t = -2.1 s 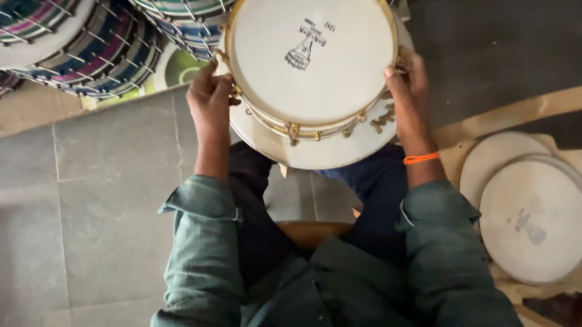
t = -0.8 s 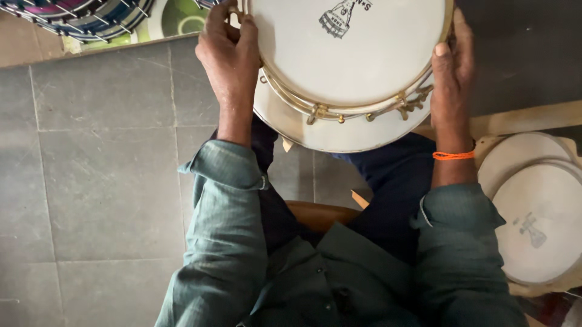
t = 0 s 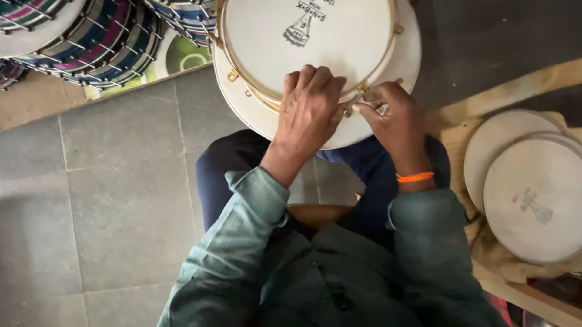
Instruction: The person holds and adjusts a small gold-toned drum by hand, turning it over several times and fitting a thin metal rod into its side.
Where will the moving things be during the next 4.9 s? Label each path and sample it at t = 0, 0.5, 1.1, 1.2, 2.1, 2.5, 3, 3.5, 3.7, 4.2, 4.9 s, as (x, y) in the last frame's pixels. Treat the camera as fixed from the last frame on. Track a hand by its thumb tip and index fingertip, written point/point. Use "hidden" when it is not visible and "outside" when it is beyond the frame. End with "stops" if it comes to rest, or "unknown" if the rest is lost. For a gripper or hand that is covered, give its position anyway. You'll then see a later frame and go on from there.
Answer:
small gold-toned drum: (306, 32) (304, 35) (299, 47) (298, 46) (291, 43) (296, 35) (301, 51) (300, 57) (302, 59) (302, 60) (316, 40)
brass wing nut: hidden hidden hidden hidden hidden hidden hidden hidden (392, 82) (380, 77) (381, 79)
left hand: (342, 104)/(342, 82) (347, 90)/(347, 86) (346, 93)/(346, 88) (347, 93)/(346, 88) (336, 104)/(341, 97) (341, 102)/(345, 88) (244, 94)/(246, 81) (291, 112)/(280, 90) (277, 114)/(270, 93) (287, 118)/(288, 103) (303, 122)/(299, 106)
right hand: (356, 109)/(368, 98) (350, 101)/(360, 100) (350, 104)/(361, 102) (350, 103)/(359, 101) outside (463, 216)/(465, 208) (425, 142)/(426, 134) (373, 107)/(375, 98) (395, 83)/(394, 77) (377, 80)/(378, 74) (374, 90)/(377, 74)

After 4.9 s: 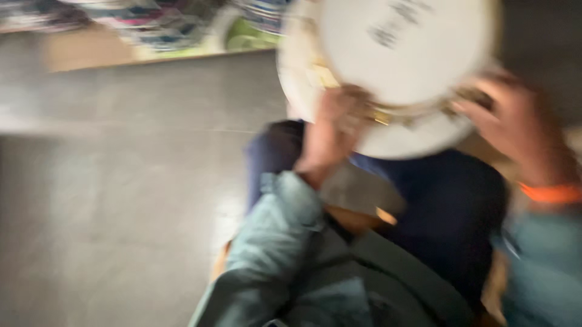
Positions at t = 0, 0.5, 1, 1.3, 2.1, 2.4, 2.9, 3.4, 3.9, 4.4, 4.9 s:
small gold-toned drum: (405, 38) (333, 60) (390, 38) (393, 41) (392, 53) stops
thin metal tension rod: (427, 114) (424, 117) (421, 120) (419, 122) stops
brass wing nut: (467, 94) (461, 101) (454, 106) (451, 109) (452, 110) (453, 110) (455, 111) (450, 111) stops
left hand: (365, 122)/(367, 103) (376, 105)/(371, 96) (368, 109)/(374, 92) (359, 123)/(365, 104) (358, 123)/(366, 106) (358, 123)/(365, 106) (358, 123)/(365, 107) (364, 119)/(365, 105) stops

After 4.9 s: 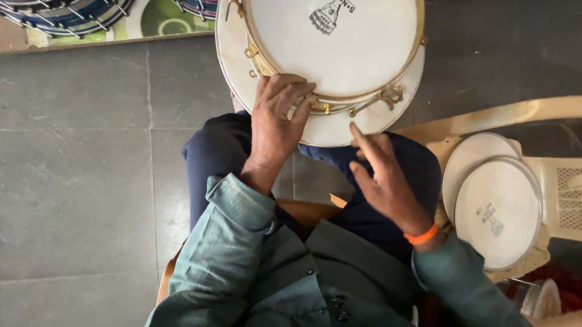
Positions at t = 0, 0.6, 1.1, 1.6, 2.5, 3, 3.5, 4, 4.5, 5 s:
brass wing nut: (393, 93) (393, 93) (394, 93) (390, 92) (393, 91) (392, 91) (393, 88) (392, 94) (391, 92) (459, 60)
left hand: (312, 101)/(311, 85) (310, 105)/(310, 88) (308, 105)/(310, 88) (311, 104)/(311, 88) (312, 102)/(311, 86) (312, 102)/(310, 87) (312, 102)/(310, 87) (311, 102)/(310, 87) (302, 102)/(297, 75) (216, 41)/(211, 33)
right hand: (361, 158)/(362, 123) (372, 147)/(384, 114) (380, 128)/(398, 89) (402, 84)/(392, 77) (419, 86)/(398, 92) (422, 94)/(394, 98) (382, 96)/(390, 74) (404, 100)/(408, 79) (382, 85)/(390, 78) (409, 104)/(407, 105)

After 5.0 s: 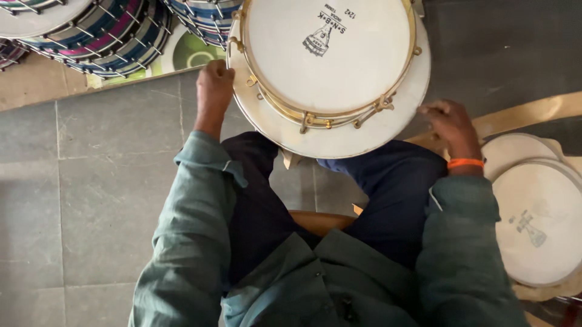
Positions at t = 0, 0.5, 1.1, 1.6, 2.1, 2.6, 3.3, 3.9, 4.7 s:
small gold-toned drum: (327, 45) (327, 45) (327, 45) (324, 61) (328, 56) (311, 55) (285, 59) (276, 64) (294, 62)
large white drumhead: (328, 62) (326, 68) (317, 67) (318, 72) (313, 69) (308, 72) stops
left hand: (229, 70)/(224, 62) (231, 81)/(231, 89) (217, 94)/(219, 103) (225, 85)/(221, 93) (242, 133)/(232, 139) (245, 90)/(226, 63) (246, 70)/(238, 56) (238, 62)/(234, 54) (241, 57)/(236, 46)
right hand: (423, 110)/(421, 111) (409, 119)/(411, 127) (405, 114)/(412, 118) (400, 116)/(408, 127) (412, 66)/(408, 71) (485, 60)/(482, 51) (258, 98)/(263, 89) (249, 97)/(257, 87) (258, 37)/(257, 32)

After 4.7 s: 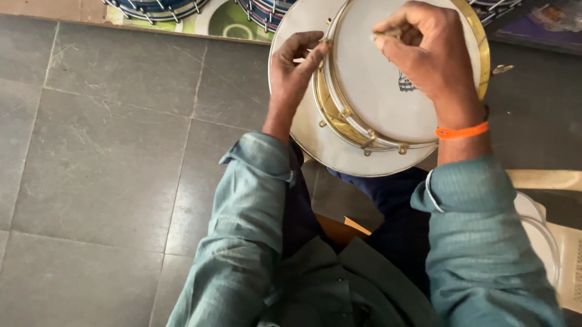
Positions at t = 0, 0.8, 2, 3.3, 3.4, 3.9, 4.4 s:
brass wing nut: hidden hidden hidden (453, 144) (455, 145) (526, 147) (409, 38)
left hand: (326, 49)/(320, 36) (343, 62)/(323, 47) (324, 42)/(325, 33) (326, 40)/(324, 39) (324, 42)/(324, 40) (327, 41)/(326, 40) (323, 46)/(326, 35)
right hand: (375, 38)/(376, 34) (338, 31)/(333, 25) (502, 135)/(498, 137) (441, 146)/(442, 151) (446, 148)/(445, 147) (523, 141)/(539, 116) (408, 37)/(415, 23)

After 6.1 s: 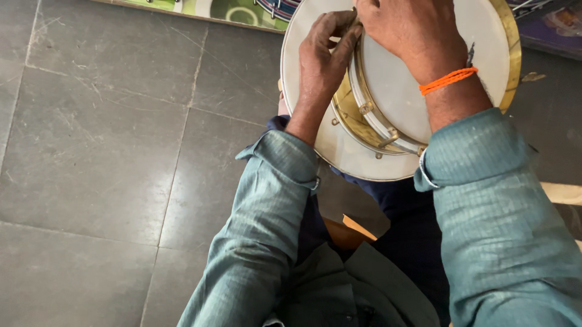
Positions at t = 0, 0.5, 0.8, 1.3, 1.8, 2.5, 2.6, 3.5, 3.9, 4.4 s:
small gold-toned drum: (431, 69) (431, 71) (432, 71) (429, 71) (410, 69) (406, 70) (405, 71) (415, 71) (412, 71) (418, 68)
brass wing nut: hidden hidden hidden (360, 15) (339, 20) (339, 16) (336, 17) (345, 22) (345, 22) (349, 18)
left hand: (360, 29)/(354, 14) (354, 28)/(353, 12) (363, 33)/(353, 13) (364, 36)/(340, 7) (338, 33)/outside (341, 27)/(328, 14) (338, 30)/(340, 12) (362, 35)/outside (292, 1)/outside (347, 17)/(355, 3)

